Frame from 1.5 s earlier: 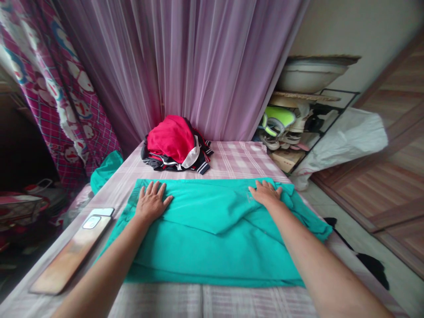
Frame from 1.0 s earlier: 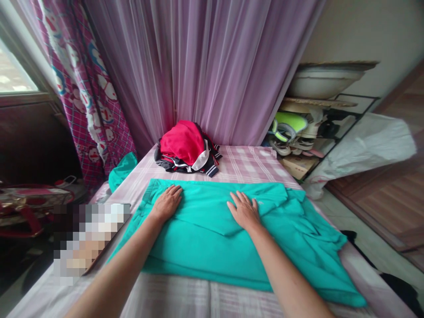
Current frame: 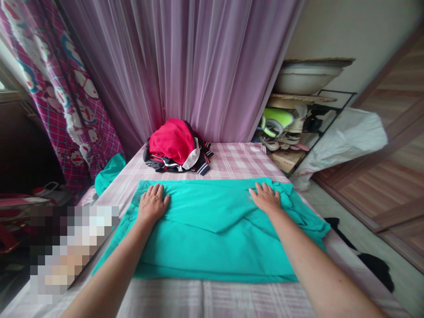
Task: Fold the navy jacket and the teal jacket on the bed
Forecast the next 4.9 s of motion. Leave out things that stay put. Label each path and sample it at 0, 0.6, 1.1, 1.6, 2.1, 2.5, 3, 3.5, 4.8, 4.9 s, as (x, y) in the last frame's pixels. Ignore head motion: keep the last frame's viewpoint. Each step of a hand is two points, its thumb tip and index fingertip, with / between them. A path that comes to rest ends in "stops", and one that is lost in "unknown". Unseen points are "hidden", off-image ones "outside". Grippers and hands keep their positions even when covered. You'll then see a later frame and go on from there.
left hand: (168, 196)/(162, 186) (166, 195)/(161, 186) (174, 197)/(175, 189) (210, 228)/(214, 228) (193, 202)/(190, 191) (184, 201)/(179, 189) unknown
right hand: (251, 189)/(257, 184) (258, 189)/(259, 183) (264, 204)/(256, 200) (264, 207)/(257, 204) (244, 185)/(241, 178) (245, 186)/(247, 180) (222, 201)/(223, 191) (211, 213)/(212, 201) stops

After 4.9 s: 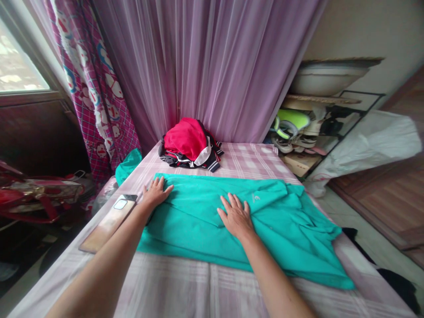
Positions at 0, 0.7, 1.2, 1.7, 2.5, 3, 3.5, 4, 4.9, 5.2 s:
right hand: (219, 209)/(221, 197) (227, 208)/(230, 197) (255, 210)/(258, 199) (256, 211)/(259, 201) (258, 216)/(259, 202) (258, 215)/(259, 202) (256, 212)/(258, 202) (256, 210)/(261, 200) (259, 217)/(261, 206) (259, 215)/(262, 206)

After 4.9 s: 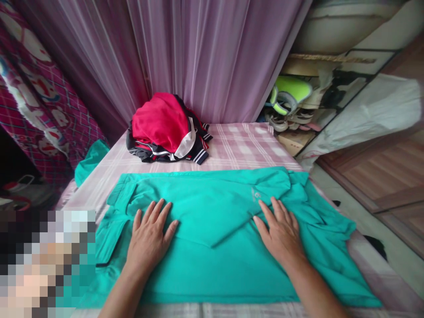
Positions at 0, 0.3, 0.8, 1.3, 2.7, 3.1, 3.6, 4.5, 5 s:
teal jacket: (217, 237) (217, 237) (217, 237) (217, 237) (217, 237) (217, 237) (217, 237) (201, 226) (206, 230)
right hand: (257, 217)/(259, 201) (258, 215)/(260, 202) (256, 214)/(258, 200) (254, 214)/(257, 200) (252, 215)/(254, 201) (254, 214)/(255, 201) (184, 196)/(181, 189) (138, 189)/(137, 179) (137, 179)/(137, 175)

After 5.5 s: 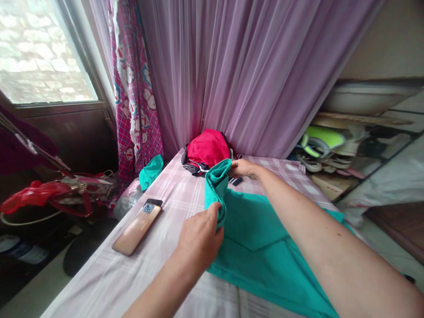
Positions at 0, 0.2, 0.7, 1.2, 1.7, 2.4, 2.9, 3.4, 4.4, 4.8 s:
teal jacket: (258, 238) (271, 241) (285, 250) (289, 251) (292, 255) (287, 256) (288, 256) (286, 251) (262, 248) (262, 251)
left hand: (218, 228)/(219, 207) (263, 248)/(265, 234) (298, 278)/(291, 253) (281, 261)/(270, 232) (236, 190)/(238, 188) (231, 187)/(225, 189) (242, 206)/(238, 195) (239, 204)/(234, 192) (204, 225)/(199, 208) (199, 264)/(197, 244)
right hand: (224, 176)/(224, 174) (248, 181)/(249, 184) (266, 199)/(267, 189) (268, 192)/(268, 181) (264, 201)/(259, 194) (251, 198)/(248, 194) (251, 199)/(249, 195) (251, 217)/(251, 206) (227, 219)/(228, 208) (229, 220)/(230, 209)

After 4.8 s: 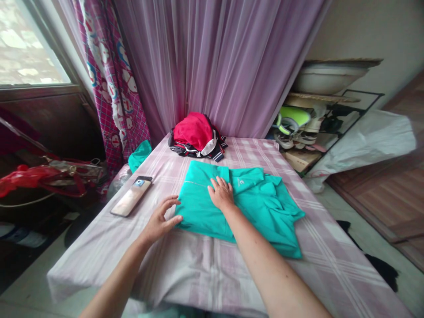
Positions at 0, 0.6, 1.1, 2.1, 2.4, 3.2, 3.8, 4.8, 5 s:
teal jacket: (235, 207) (234, 205) (237, 205) (236, 204) (235, 204) (233, 204) (228, 197) (236, 202) (235, 201)
left hand: (182, 213)/(182, 203) (173, 225)/(185, 217) (206, 201)/(204, 188) (204, 205)/(202, 191) (202, 197)/(202, 192) (189, 182)/(183, 175) (188, 195)/(188, 188) (189, 212)/(194, 199) (188, 211)/(200, 194)
right hand: (209, 186)/(211, 179) (210, 187)/(212, 179) (210, 186)/(211, 179) (222, 190)/(222, 184) (264, 187)/(273, 183) (277, 185)/(274, 183) (253, 160)/(253, 155) unknown

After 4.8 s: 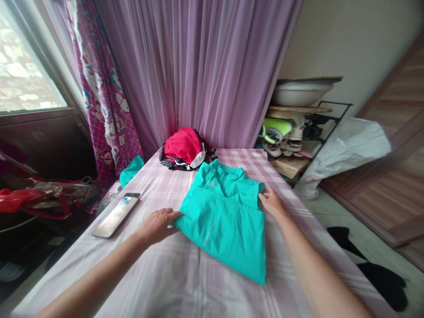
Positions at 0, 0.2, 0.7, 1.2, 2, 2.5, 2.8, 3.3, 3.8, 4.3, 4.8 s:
teal jacket: (225, 215) (223, 214) (221, 213) (223, 206) (225, 206) (226, 205) (223, 204) (220, 213) stops
left hand: (176, 228)/(182, 214) (176, 227)/(188, 209) (179, 224)/(186, 216) (184, 215)/(182, 210) (201, 182)/(194, 172) (200, 187)/(195, 176) (196, 187)/(187, 182) (187, 199)/(179, 189) (211, 195)/(206, 186) (211, 196)/(205, 186) (210, 199)/(206, 188)

